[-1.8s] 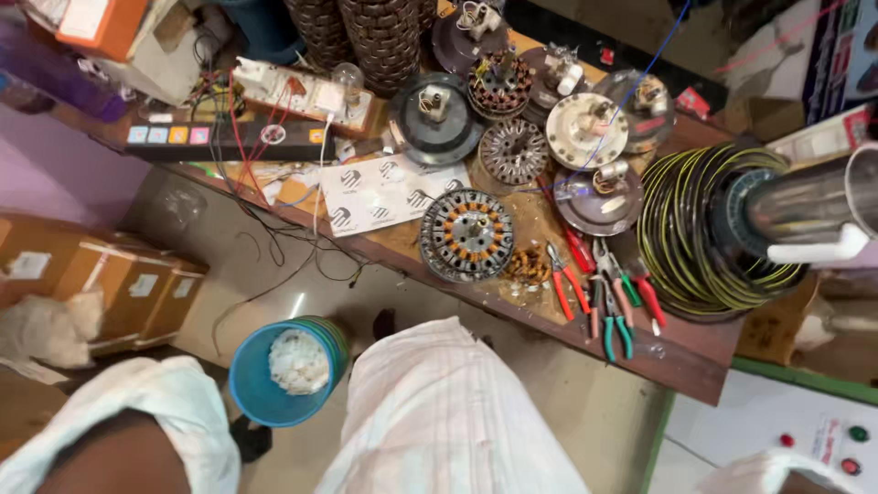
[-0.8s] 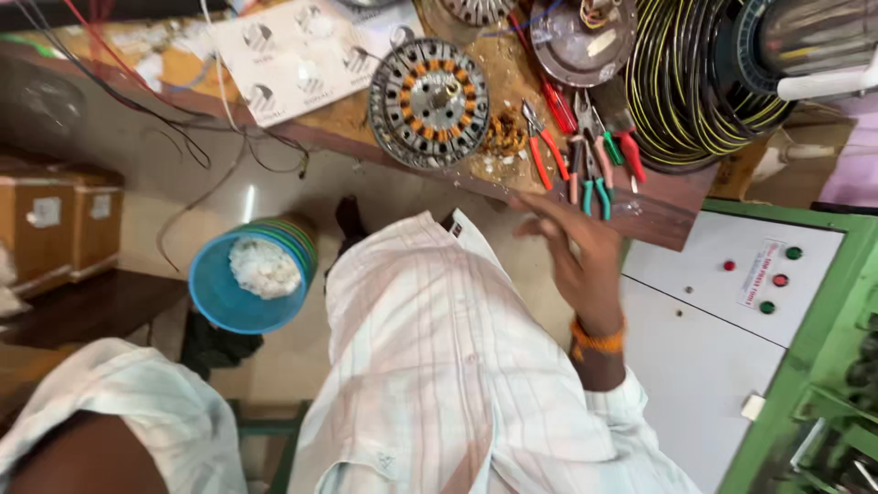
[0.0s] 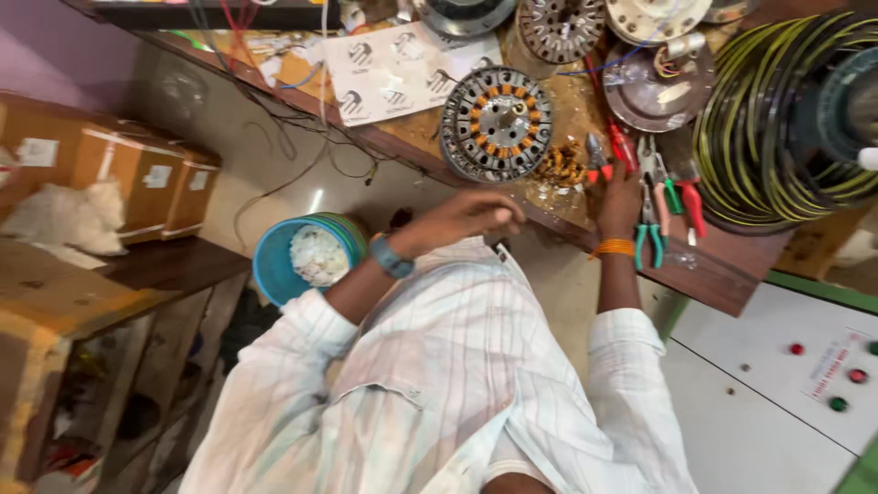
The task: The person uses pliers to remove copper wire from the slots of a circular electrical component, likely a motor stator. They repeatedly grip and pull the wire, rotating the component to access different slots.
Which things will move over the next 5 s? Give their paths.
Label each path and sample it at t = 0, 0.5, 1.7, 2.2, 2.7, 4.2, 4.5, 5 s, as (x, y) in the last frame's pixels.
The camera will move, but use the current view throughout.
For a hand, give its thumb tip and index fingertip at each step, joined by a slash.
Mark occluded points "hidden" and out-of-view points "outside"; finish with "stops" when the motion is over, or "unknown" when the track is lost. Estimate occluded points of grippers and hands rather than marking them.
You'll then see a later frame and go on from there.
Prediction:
orange-handled cutting pliers: (599, 166) (612, 183) (519, 180) (493, 180) (503, 186) (542, 186) (525, 194) (519, 187)
left hand: (506, 214)/(519, 221) (568, 197)/(581, 211) (540, 116)/(541, 83) (488, 138)/(482, 110) (475, 251)/(478, 247) (509, 195)/(503, 195) (518, 137)/(514, 82) (540, 106)/(534, 89)
right hand: (594, 184)/(619, 164) (619, 190)/(621, 170) (534, 187)/(544, 163) (513, 215)/(538, 162) (516, 201)/(493, 201) (570, 204)/(563, 190) (551, 201)/(541, 195) (541, 203)/(532, 194)

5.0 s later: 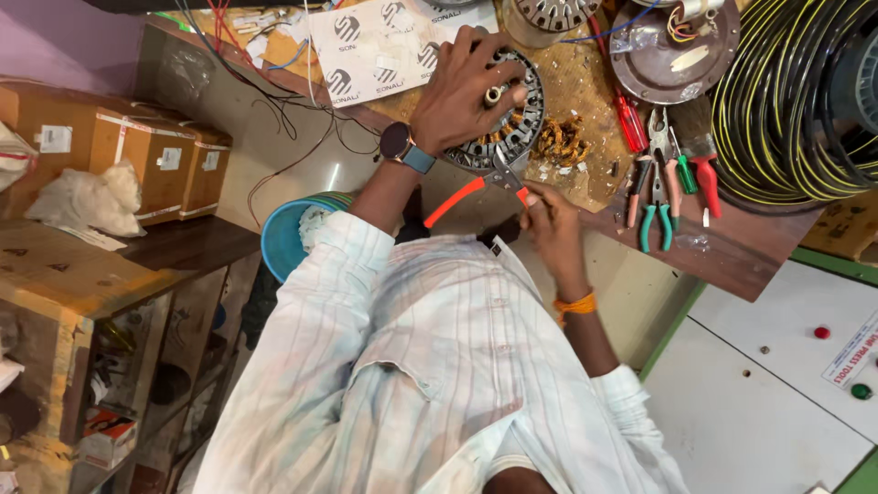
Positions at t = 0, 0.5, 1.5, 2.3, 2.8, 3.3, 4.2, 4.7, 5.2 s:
orange-handled cutting pliers: (501, 184) (490, 176) (483, 173) (501, 182) (535, 202) (536, 173) (511, 173) (502, 170) (499, 179)
round stator with copper windings: (488, 110) (486, 112) (476, 105) (482, 102) (473, 102) (494, 99) (515, 114) (504, 105) (489, 105)
left hand: (523, 93)/(516, 74) (518, 100)/(512, 81) (426, 195)/(426, 191) (470, 123)/(452, 77) (483, 118)/(470, 71) (511, 187)/(515, 218) (552, 112)/(563, 69) (512, 119)/(515, 73) (474, 234)/(468, 228)
right hand: (531, 195)/(522, 185) (520, 195)/(517, 179) (496, 211)/(515, 161) (500, 196)/(486, 212) (542, 212)/(536, 211) (551, 191)/(557, 161) (531, 189)/(542, 172) (525, 195)/(534, 162) (506, 199)/(486, 189)

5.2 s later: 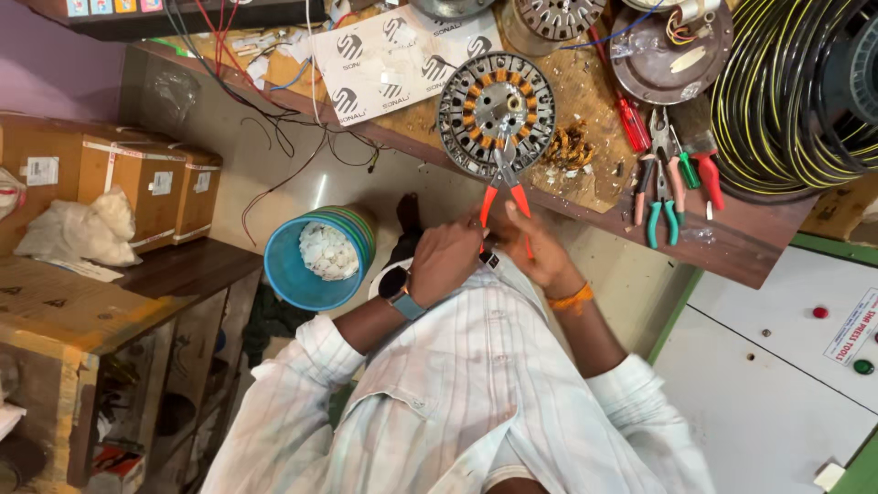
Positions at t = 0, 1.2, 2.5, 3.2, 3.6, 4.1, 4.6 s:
orange-handled cutting pliers: (503, 185) (558, 168) (494, 183) (486, 185) (494, 189) (490, 193) (489, 199)
round stator with copper windings: (497, 114) (497, 114) (490, 123) (474, 121) (474, 121) (480, 127) (486, 127)
left hand: (481, 240)/(475, 234) (518, 178)/(529, 203) (517, 129)/(518, 84) (449, 228)/(439, 222) (477, 240)/(463, 245) (515, 113)/(508, 61) (516, 124)/(517, 86)
right hand: (512, 205)/(490, 196) (572, 190)/(576, 166) (515, 201)/(527, 175) (503, 227)/(514, 174) (502, 197)/(470, 209) (489, 217)/(468, 203) (494, 216)/(464, 205)

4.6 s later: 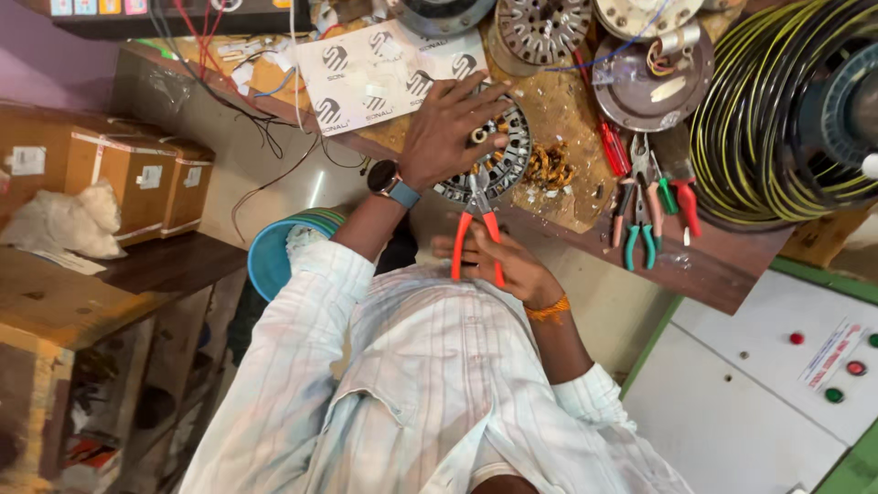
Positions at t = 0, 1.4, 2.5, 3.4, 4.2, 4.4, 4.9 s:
orange-handled cutting pliers: (477, 214) (510, 198) (477, 208) (476, 208) (475, 206) (476, 209) (501, 219)
left hand: (506, 141)/(508, 103) (494, 202)/(502, 236) (501, 147)/(509, 112) (434, 256)/(430, 258) (458, 172)/(463, 156) (455, 172)/(465, 156) (461, 179)/(460, 159)
right hand: (481, 232)/(452, 219) (529, 218)/(526, 199) (497, 220)/(512, 197) (492, 232)/(501, 195) (494, 213)/(449, 225) (492, 218)/(451, 232) (497, 238)/(485, 242)

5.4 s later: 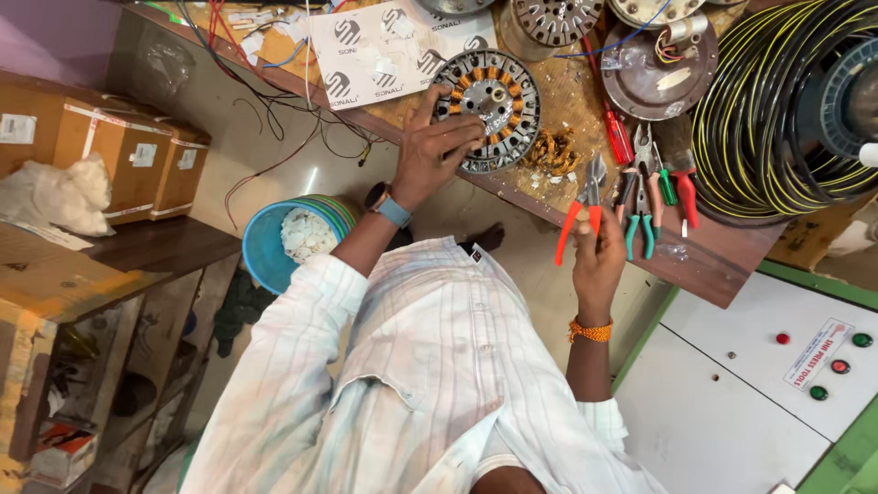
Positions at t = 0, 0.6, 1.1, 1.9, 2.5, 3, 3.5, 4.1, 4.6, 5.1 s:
orange-handled cutting pliers: (586, 204) (543, 179) (492, 188) (480, 177) (483, 176) (483, 181) (507, 188) (554, 174) (502, 185) (490, 177)
round stator with copper windings: (484, 108) (471, 110) (474, 111) (473, 117) (466, 108) (466, 108) (466, 108) (466, 108) (472, 112) (476, 124)
left hand: (476, 144)/(481, 131) (523, 198)/(526, 229) (473, 142)/(464, 107) (506, 109)/(515, 85) (435, 211)/(428, 211) (473, 225)/(464, 229) (458, 184)/(454, 182) (530, 181)/(530, 220) (487, 126)/(477, 76) (511, 107)/(516, 90)
right hand: (584, 223)/(586, 212) (556, 192)/(559, 166) (518, 199)/(518, 183) (501, 194)/(501, 175) (503, 208)/(513, 164) (505, 183)/(473, 204) (509, 203)/(492, 216) (569, 191)/(574, 167) (527, 194)/(524, 179) (512, 185)/(513, 190)

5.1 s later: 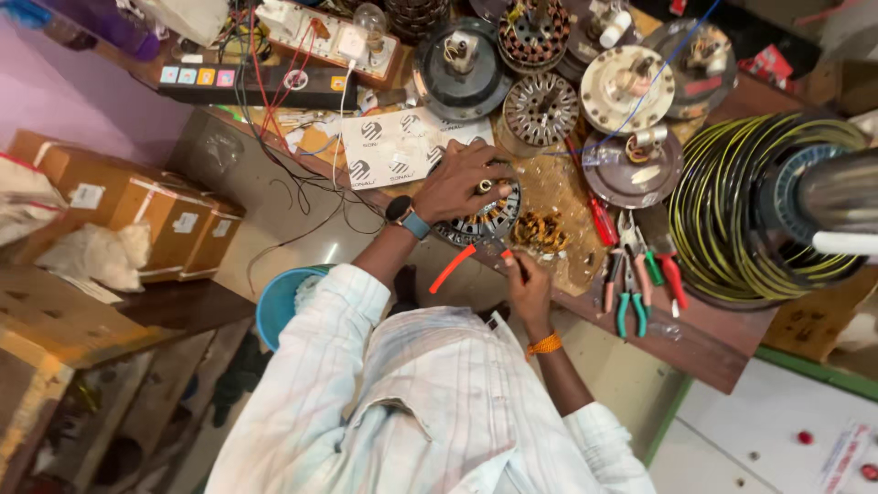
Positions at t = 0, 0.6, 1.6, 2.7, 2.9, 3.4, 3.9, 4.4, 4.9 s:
orange-handled cutting pliers: (488, 250) (481, 258) (491, 262) (532, 254) (503, 257) (484, 255) (473, 254) (480, 258) (483, 257)
round stator with copper windings: (476, 203) (467, 197) (462, 196) (462, 196) (465, 197) (472, 203) (463, 207) (458, 196) (458, 196)
left hand: (506, 191)/(510, 177) (454, 207)/(452, 183) (446, 250)/(445, 245) (485, 257)/(484, 259) (463, 223)/(452, 186) (501, 199)/(498, 183) (494, 196)/(492, 174) (445, 303)/(448, 299) (466, 292)/(458, 292)
right hand: (508, 257)/(509, 262) (511, 271)/(495, 270) (491, 269)/(479, 291) (553, 273)/(553, 255) (528, 273)/(525, 257) (507, 268)/(505, 249) (494, 274)/(494, 254) (495, 277)/(495, 249) (498, 264)/(473, 276)

